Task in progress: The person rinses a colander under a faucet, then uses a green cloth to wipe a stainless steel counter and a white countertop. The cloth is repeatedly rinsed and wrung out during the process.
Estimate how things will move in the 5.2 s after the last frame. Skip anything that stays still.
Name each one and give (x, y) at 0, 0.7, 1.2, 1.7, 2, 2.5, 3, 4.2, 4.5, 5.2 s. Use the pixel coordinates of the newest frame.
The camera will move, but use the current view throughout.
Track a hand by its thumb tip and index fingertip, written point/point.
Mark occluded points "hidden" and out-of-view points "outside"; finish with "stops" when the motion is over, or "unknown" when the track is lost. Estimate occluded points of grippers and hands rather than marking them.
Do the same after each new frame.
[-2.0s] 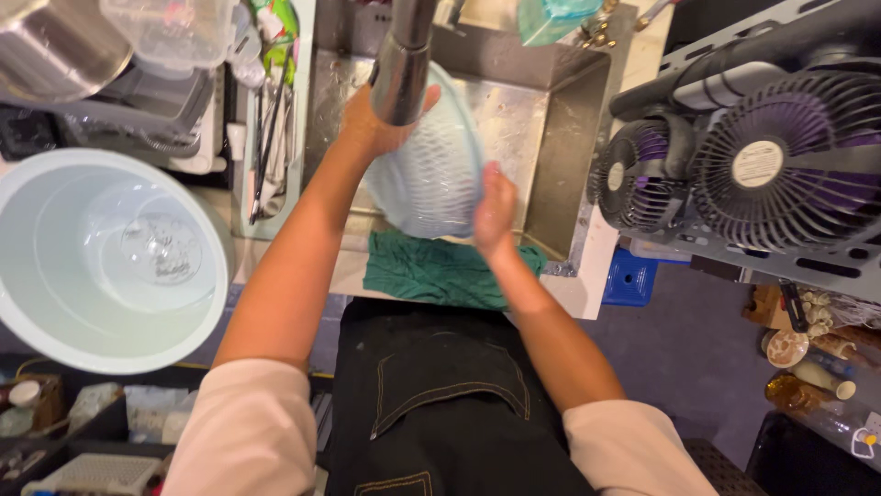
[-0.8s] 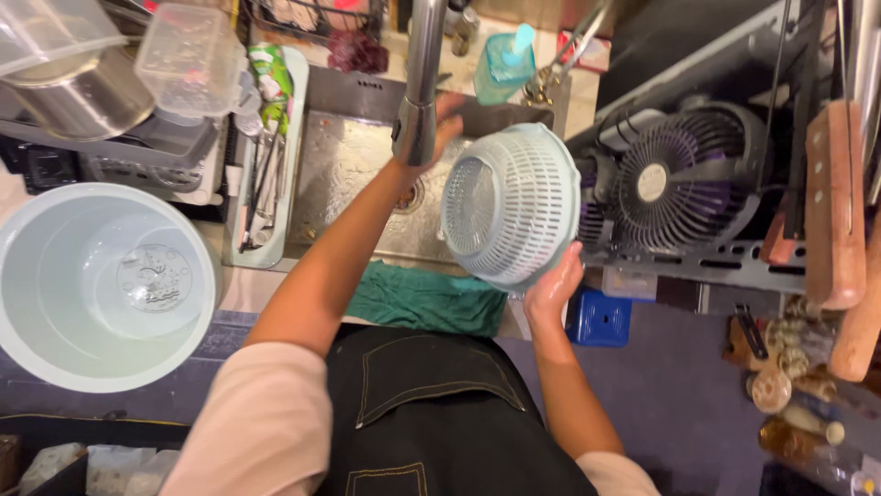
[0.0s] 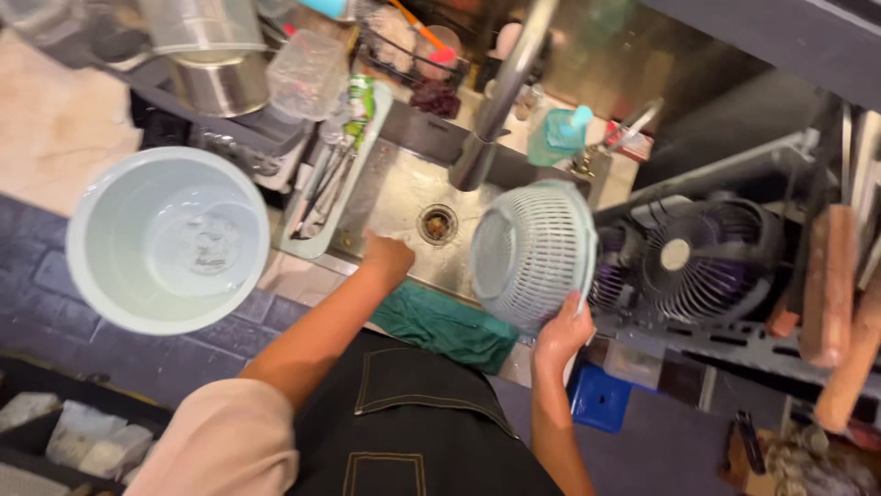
light blue plastic colander: (534, 255) (517, 271) (176, 250) (187, 246) (239, 251) hidden hidden outside (587, 474) (505, 414)
light blue plastic basin: (169, 240) (169, 240) (136, 244) (190, 247) (207, 193) (465, 312) (539, 328) outside (577, 474) (499, 417)
left hand: (433, 269)/(432, 264) (338, 297)/(360, 279) (91, 270)/(125, 269) (113, 292)/(107, 272) (110, 288)/(83, 272) (380, 323)/(366, 356) (460, 355)/(438, 385) outside (541, 458)/(543, 443) (484, 417)/(487, 403)
right hand: (586, 303)/(570, 306) (555, 323)/(545, 323) (237, 339)/(234, 336) (226, 361)/(228, 314) (342, 406)/(353, 380) (447, 491)/(449, 473) (472, 468)/(475, 449) outside outside (511, 288)/(521, 281)

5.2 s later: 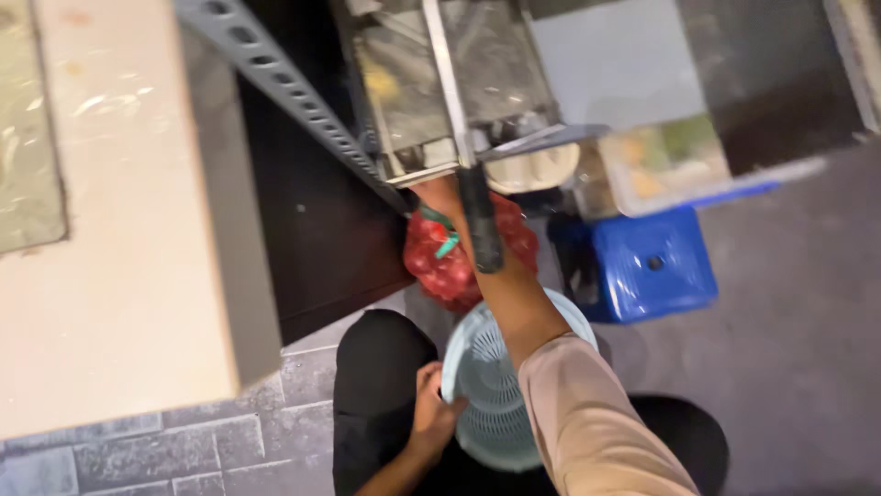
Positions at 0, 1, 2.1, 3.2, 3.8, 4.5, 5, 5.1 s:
light blue plastic colander: (498, 379) (483, 353) hidden hidden hidden hidden hidden hidden
light blue plastic basin: (496, 386) (491, 381) (508, 327) (519, 197) hidden hidden hidden hidden
pale blue-green plastic colander: hidden (597, 303) (583, 319) hidden hidden hidden hidden hidden
left hand: (464, 404)/(459, 377) (461, 375)/(455, 357) (491, 328)/(503, 331) (474, 377)/(481, 373) (455, 391)/(461, 383) (499, 448)/(506, 437) outside outside
right hand: (409, 180)/(420, 160) (644, 381)/(637, 350) (544, 414)/(544, 386) (569, 230)/(546, 209) (434, 158)/(448, 142) (528, 409)/(525, 411) outside outside

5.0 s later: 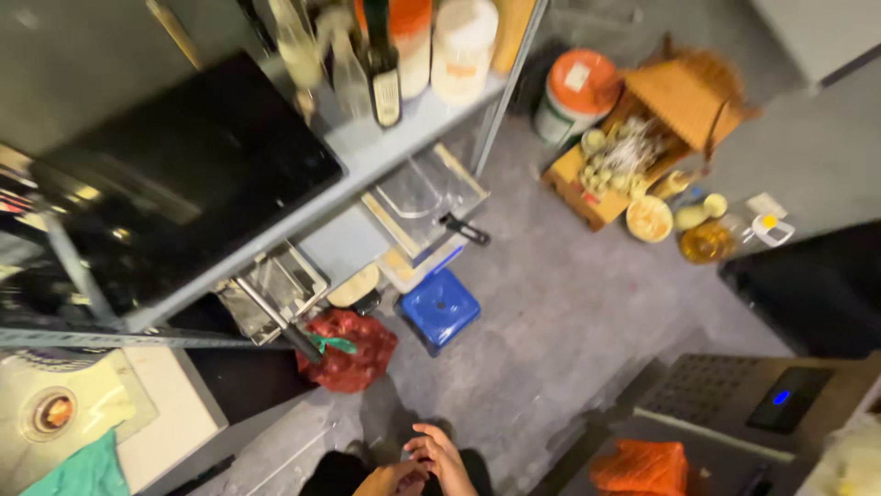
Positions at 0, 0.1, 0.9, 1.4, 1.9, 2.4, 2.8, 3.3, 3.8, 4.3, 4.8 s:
green cloth: (80, 471) (80, 471) (80, 471) (80, 471) outside outside outside outside outside outside outside
left hand: (417, 481)/(424, 471) (427, 477)/(432, 463) outside outside outside outside outside outside outside outside outside
right hand: (427, 435)/(414, 423) (436, 433)/(424, 420) outside/(238, 491) outside outside outside outside outside outside outside outside

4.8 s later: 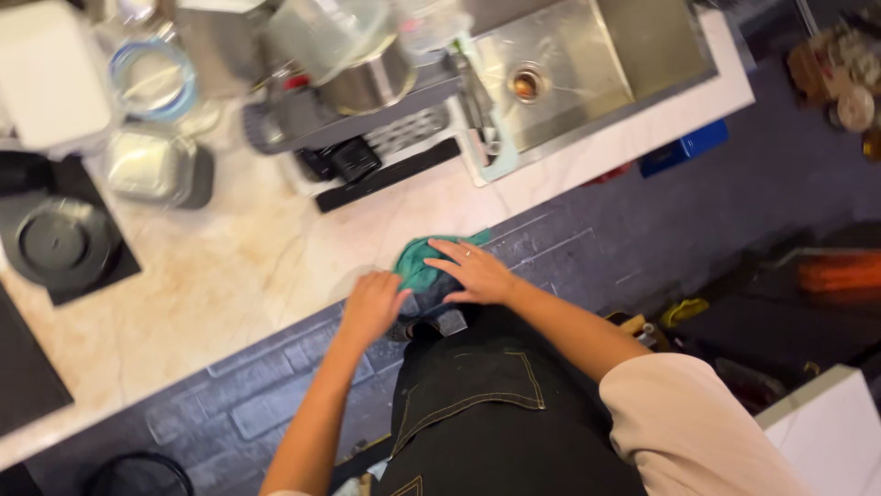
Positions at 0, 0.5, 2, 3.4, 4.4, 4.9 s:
green cloth: (432, 266) (530, 185) (537, 83) (552, 80) (548, 80) (564, 71)
left hand: (409, 291)/(398, 279) (530, 189)/(519, 177) (549, 60)/(543, 62) (572, 33)/(554, 43) (556, 62)/(551, 43) (565, 26)/(563, 29)
right hand: (448, 293)/(430, 261) (573, 175)/(566, 160) outside (576, 46)/(573, 48) (569, 56)/(574, 51) (580, 40)/(582, 40)

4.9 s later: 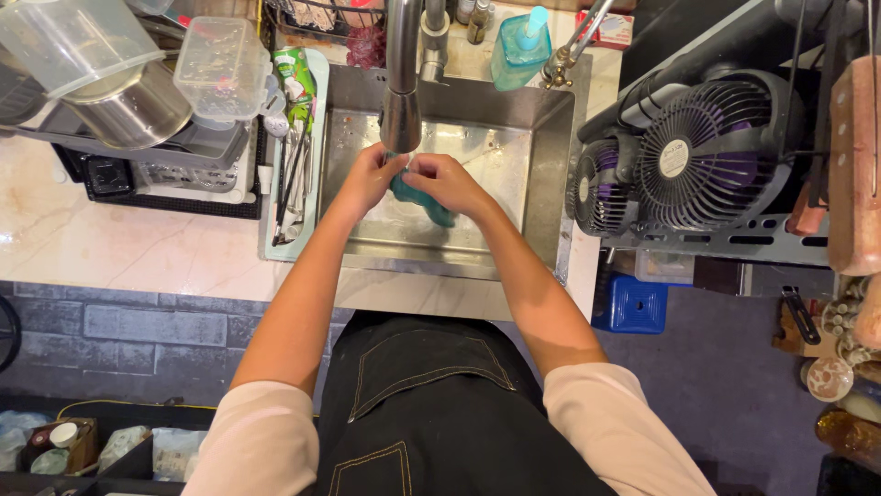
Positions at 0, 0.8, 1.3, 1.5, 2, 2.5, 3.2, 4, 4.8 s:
green cloth: (420, 196) (400, 192) (426, 172) (455, 171) (493, 190) (436, 206) (352, 180) (442, 129) (430, 187)
left hand: (403, 159)/(405, 160) (406, 191)/(399, 178) (404, 185)/(403, 174) (410, 188)/(415, 180) (405, 189)/(403, 185) (423, 185)/(415, 176) (328, 166)/(302, 178) (413, 145)/(411, 131) (417, 203)/(429, 192)
right hand: (406, 180)/(413, 181) (390, 157)/(388, 141) (444, 131)/(437, 127) (496, 127)/(488, 124) (572, 168)/(562, 160) (448, 237)/(464, 195) (403, 179)/(397, 165) (446, 118)/(443, 102) (455, 138)/(439, 151)

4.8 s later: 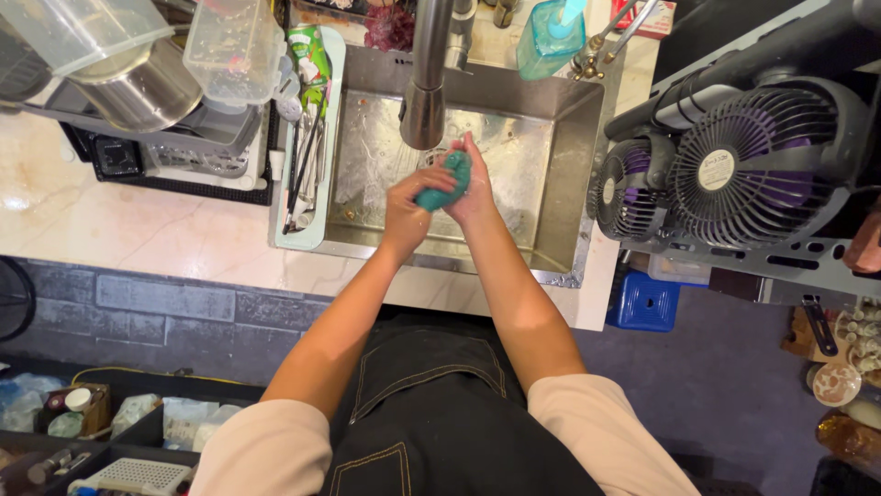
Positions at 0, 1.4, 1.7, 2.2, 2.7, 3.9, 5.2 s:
green cloth: (446, 182) (448, 203) (467, 208) (434, 188) (443, 202) (437, 191) (482, 400)
left hand: (432, 199)/(446, 189) (434, 188)/(451, 173) (419, 203)/(455, 188) (420, 188)/(420, 185) (428, 203)/(438, 190) (450, 209)/(445, 199) (458, 383)/(470, 371)
right hand: (474, 130)/(457, 144) (444, 200)/(422, 195) (449, 208)/(449, 211) (425, 209)/(430, 200) (437, 213)/(443, 207) (450, 181)/(450, 175) (458, 432)/(496, 397)

